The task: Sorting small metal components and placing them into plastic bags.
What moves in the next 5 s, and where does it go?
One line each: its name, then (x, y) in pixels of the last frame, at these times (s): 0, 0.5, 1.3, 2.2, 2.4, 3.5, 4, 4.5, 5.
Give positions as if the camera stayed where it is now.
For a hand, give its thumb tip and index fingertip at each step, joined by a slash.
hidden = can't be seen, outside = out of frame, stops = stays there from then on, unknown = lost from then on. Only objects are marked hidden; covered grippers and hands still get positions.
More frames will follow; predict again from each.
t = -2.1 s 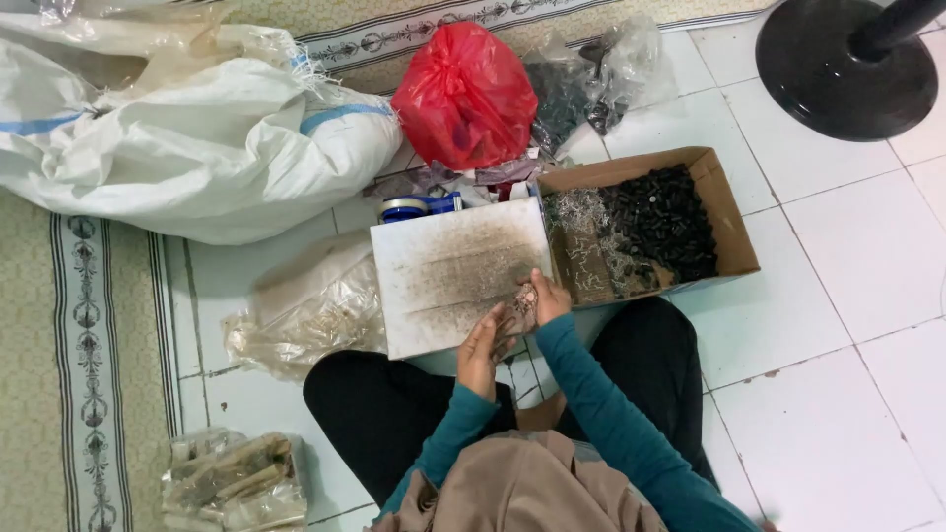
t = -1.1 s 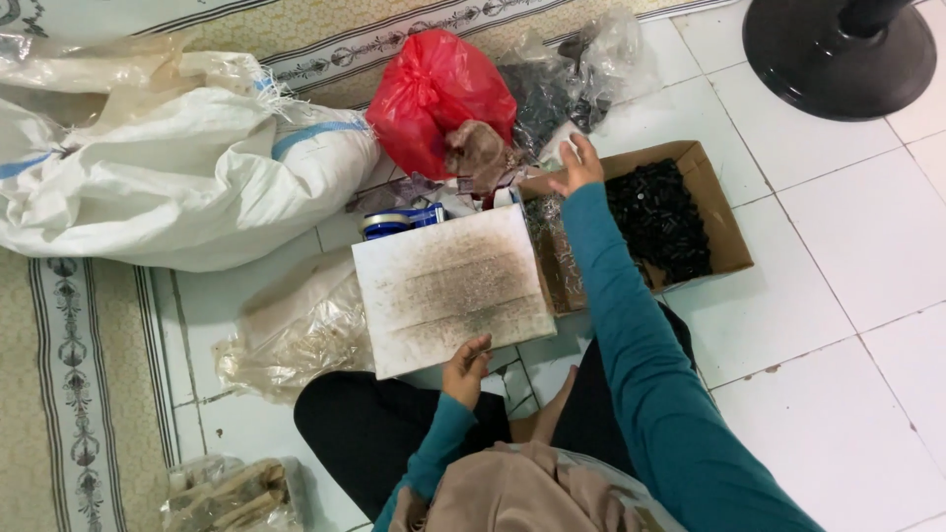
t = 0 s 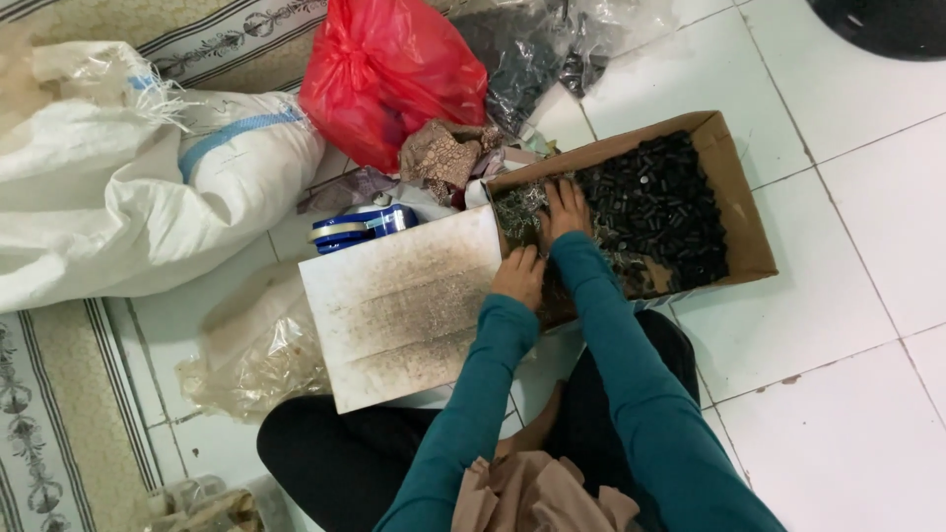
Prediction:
handful of small silver screws: hidden hidden (548, 269) (554, 288) (545, 296) (534, 295) (536, 295) (453, 305) (392, 297)
left hand: (540, 272)/(541, 261) (544, 266)/(544, 265) (518, 271)/(536, 266) (515, 281)/(530, 268) (521, 278)/(537, 271) (501, 280)/(530, 269) (501, 283)/(530, 272) (421, 305)/(433, 283) (410, 287)/(415, 265)
right hand: (537, 209)/(546, 183) (530, 221)/(527, 221) (554, 268)/(553, 252) (559, 307)/(557, 276) (548, 310)/(540, 287) (533, 305)/(531, 295) (557, 288)/(557, 273) (451, 312)/(441, 299) (497, 275)/(484, 264)

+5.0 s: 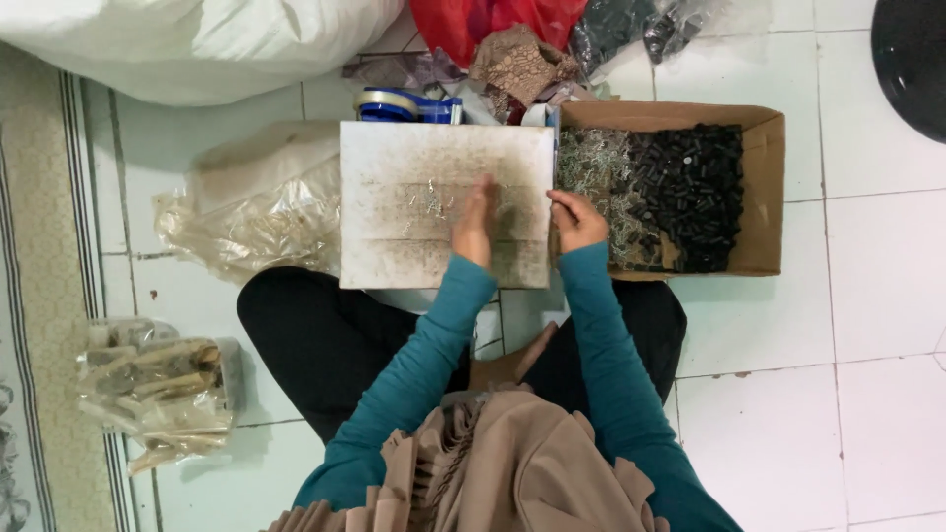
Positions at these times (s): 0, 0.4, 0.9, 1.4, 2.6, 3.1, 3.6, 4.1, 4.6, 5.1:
handful of small silver screws: hidden hidden hidden hidden (591, 224) (586, 231) (589, 235) (590, 232) (589, 237) (556, 234)
left hand: (484, 186)/(486, 170) (591, 204)/(578, 199) (590, 192)/(561, 184) (586, 191)/(563, 182) (579, 197)/(585, 192) (582, 216)/(587, 211) (578, 224)/(579, 210) (586, 232)/(585, 211) (572, 226)/(578, 212) (529, 205)/(544, 206)
right hand: (557, 208)/(550, 193) (606, 220)/(606, 209) (566, 202)/(565, 179) (560, 204)/(562, 182) (604, 228)/(608, 208) (590, 238)/(595, 216) (599, 248)/(594, 213) (588, 240)/(593, 213) (593, 247)/(592, 213) (561, 246)/(554, 210)

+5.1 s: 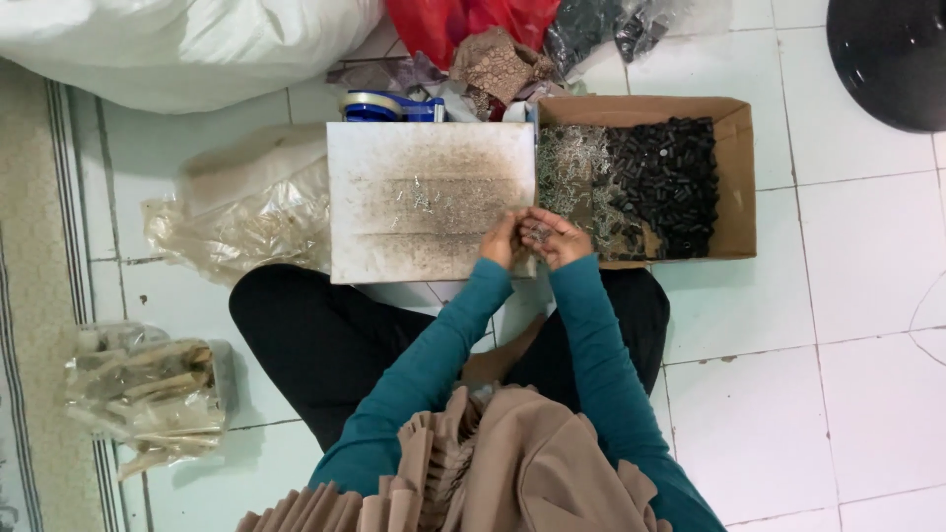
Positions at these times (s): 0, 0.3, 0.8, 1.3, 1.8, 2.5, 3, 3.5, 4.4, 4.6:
handful of small silver screws: (538, 233) (441, 213) hidden hidden hidden hidden hidden hidden hidden hidden
left hand: (511, 207)/(526, 207) (413, 190)/(415, 175) (538, 196)/(542, 189) (560, 209)/(545, 181) (559, 195)/(542, 178) (559, 203)/(566, 188) (561, 202)/(569, 189) (558, 202)/(564, 192) stops
right hand: (544, 246)/(535, 211) (460, 225)/(437, 190) (577, 213)/(569, 194) (543, 198)/(541, 172) (542, 186)/(540, 188) (580, 225)/(582, 196) (569, 224)/(582, 198) (578, 224)/(585, 202) stops

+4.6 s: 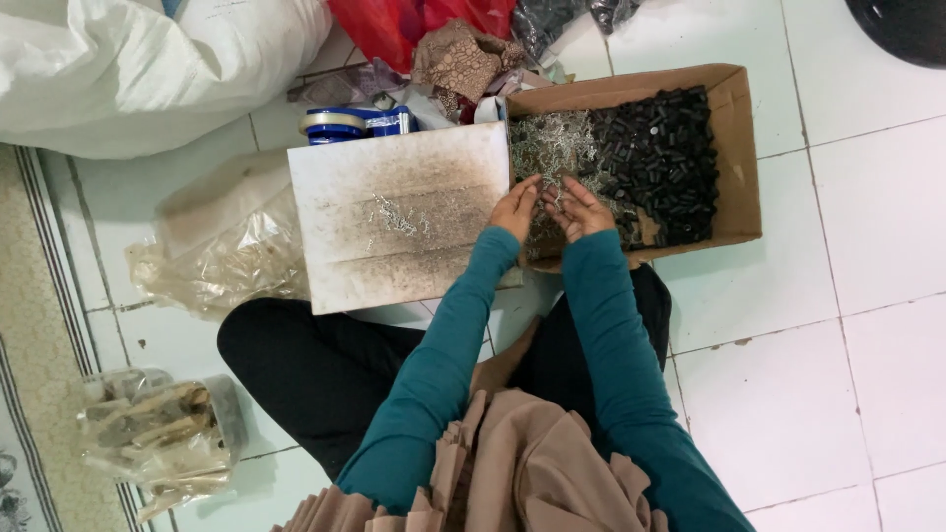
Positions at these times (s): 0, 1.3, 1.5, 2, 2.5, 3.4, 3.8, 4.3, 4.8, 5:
handful of small silver screws: hidden hidden hidden hidden hidden hidden hidden (532, 202) (552, 204) (555, 206)
right hand: (564, 203)/(567, 179) (589, 189)/(586, 179) (558, 205)/(566, 175) (554, 204)/(547, 178) (543, 208)/(540, 200) (547, 200)/(539, 184) (545, 211)/(540, 172) (538, 203)/(533, 197) (559, 206)/(557, 183) (564, 214)/(563, 181)

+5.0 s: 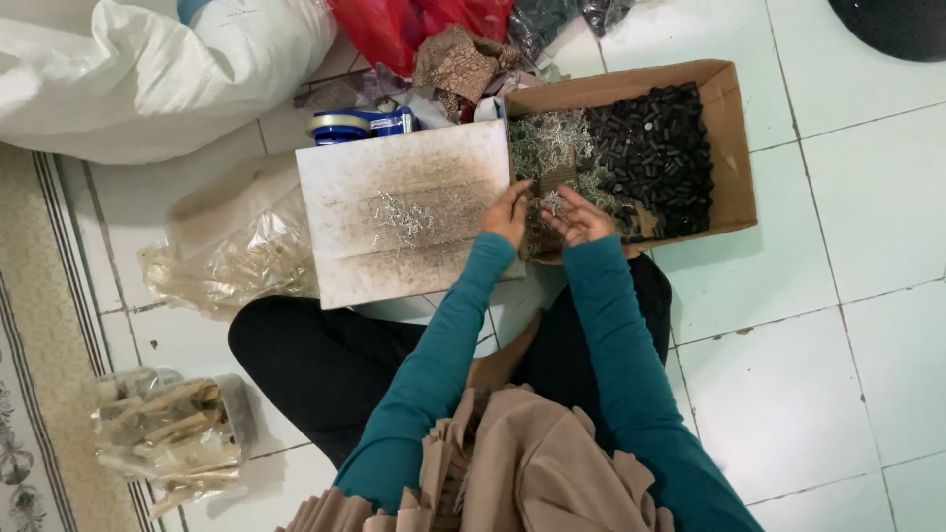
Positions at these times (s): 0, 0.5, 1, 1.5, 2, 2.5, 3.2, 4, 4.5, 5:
handful of small silver screws: (556, 205) (554, 207) (556, 205) (557, 206) (555, 208) (470, 215) hidden hidden hidden hidden
left hand: (523, 198)/(531, 178) (528, 203)/(540, 186) (528, 203)/(540, 185) (526, 206)/(539, 186) (535, 214)/(548, 192) (454, 230)/(454, 211) (478, 230)/(488, 207) (526, 216)/(538, 191) stops
right hand: (564, 213)/(562, 181) (562, 207)/(566, 186) (560, 209)/(566, 184) (565, 213)/(567, 184) (561, 216)/(565, 188) (481, 217)/(476, 188) (561, 189)/(557, 176) (549, 211)/(548, 206) (549, 203)/(552, 189) (546, 198)/(549, 185)

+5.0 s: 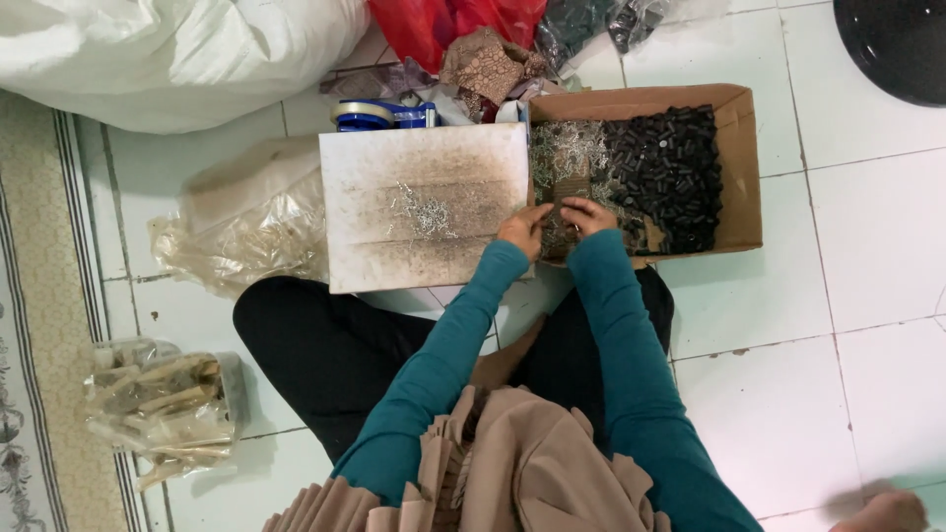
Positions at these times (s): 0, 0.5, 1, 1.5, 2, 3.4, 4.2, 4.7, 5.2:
left hand: (536, 224)/(552, 201) (539, 225)/(554, 204) (537, 226)/(554, 203) (536, 226)/(554, 203) (537, 224)/(555, 201) (421, 200)/(417, 166) (320, 269)/(314, 250) (305, 273)/(311, 268) (304, 282)/(307, 278)
right hand: (562, 212)/(565, 199) (552, 224)/(548, 218) (568, 205)/(578, 202) (583, 213)/(598, 205) (634, 192)/(588, 184) (475, 202)/(469, 181) (447, 199)/(431, 192) (339, 212)/(323, 216) (334, 202)/(335, 202)

